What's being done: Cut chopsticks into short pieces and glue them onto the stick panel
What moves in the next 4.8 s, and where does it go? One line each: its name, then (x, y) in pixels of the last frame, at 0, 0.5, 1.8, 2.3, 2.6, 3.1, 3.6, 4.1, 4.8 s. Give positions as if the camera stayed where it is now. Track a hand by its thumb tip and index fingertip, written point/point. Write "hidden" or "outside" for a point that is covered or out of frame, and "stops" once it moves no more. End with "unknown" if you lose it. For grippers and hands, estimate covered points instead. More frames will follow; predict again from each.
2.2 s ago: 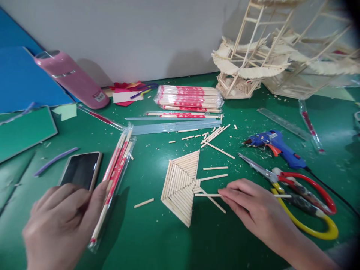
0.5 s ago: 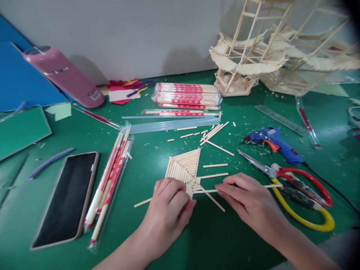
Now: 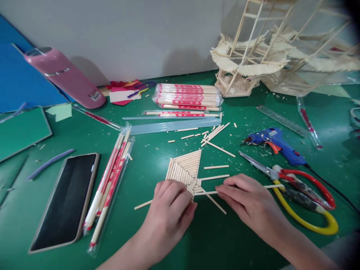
long bare wooden chopstick: (238, 190) (238, 186) (237, 187) (235, 183) (234, 183) (234, 183) (235, 184) stops
right hand: (225, 194)/(215, 191) (217, 193)/(209, 192) (212, 192)/(206, 195) (211, 192)/(206, 188) stops

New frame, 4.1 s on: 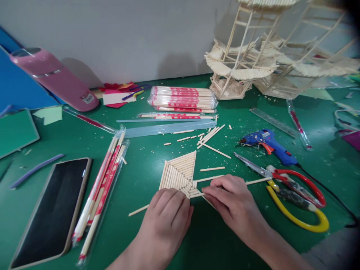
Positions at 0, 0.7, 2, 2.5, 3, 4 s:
long bare wooden chopstick: (231, 187) (231, 187) (231, 187) (231, 187) (231, 187) (240, 192)

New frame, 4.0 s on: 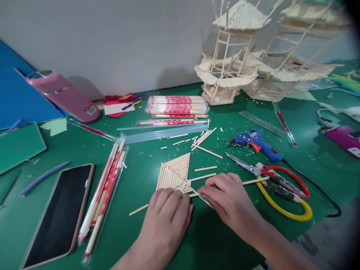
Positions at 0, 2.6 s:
long bare wooden chopstick: (229, 187) (251, 126)
left hand: (189, 204)/(192, 198) (210, 165)/(216, 178)

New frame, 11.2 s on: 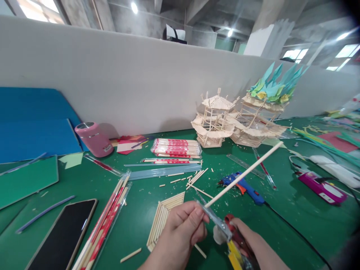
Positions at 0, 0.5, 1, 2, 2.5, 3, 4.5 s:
long bare wooden chopstick: (242, 176) (213, 147) (213, 157) (160, 223) (149, 242) (135, 268) (132, 208)
red and yellow handled scissors: hidden (246, 227) (256, 238) (254, 235) stops
left hand: (205, 205)/(207, 223) (189, 191)/(194, 206) (202, 200)/(209, 209) (215, 242)/(209, 252) unknown

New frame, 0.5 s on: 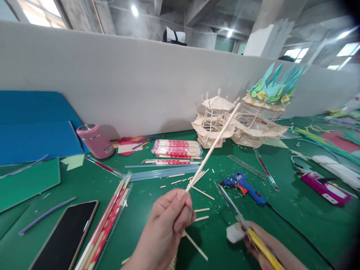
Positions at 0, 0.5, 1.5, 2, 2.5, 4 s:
long bare wooden chopstick: (213, 148) (214, 157) (161, 224) (150, 243) (136, 269) (133, 209)
red and yellow handled scissors: (247, 228) (258, 239) (255, 236) stops
left hand: (189, 192)/(194, 207) (203, 201)/(210, 210) (216, 243)/(210, 253) unknown
right hand: (244, 243)/(236, 229) (248, 234)/(243, 216) (216, 248)/(228, 268) unknown

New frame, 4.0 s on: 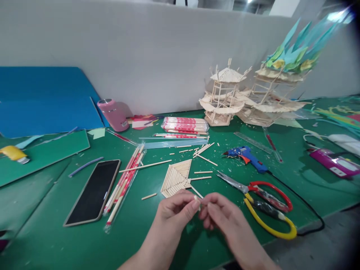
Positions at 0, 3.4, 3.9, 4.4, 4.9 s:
short chopstick piece: (198, 201) (191, 201) (188, 202) (189, 192) (187, 192)
left hand: (202, 201)/(204, 212) (188, 201)/(192, 211) (185, 205)/(191, 212) (184, 192)/(190, 196) (184, 193)/(186, 203)
right hand: (211, 201)/(208, 204) (217, 204)/(208, 197) (193, 199)/(189, 203) (230, 170)/(231, 165) (192, 192)/(188, 194)

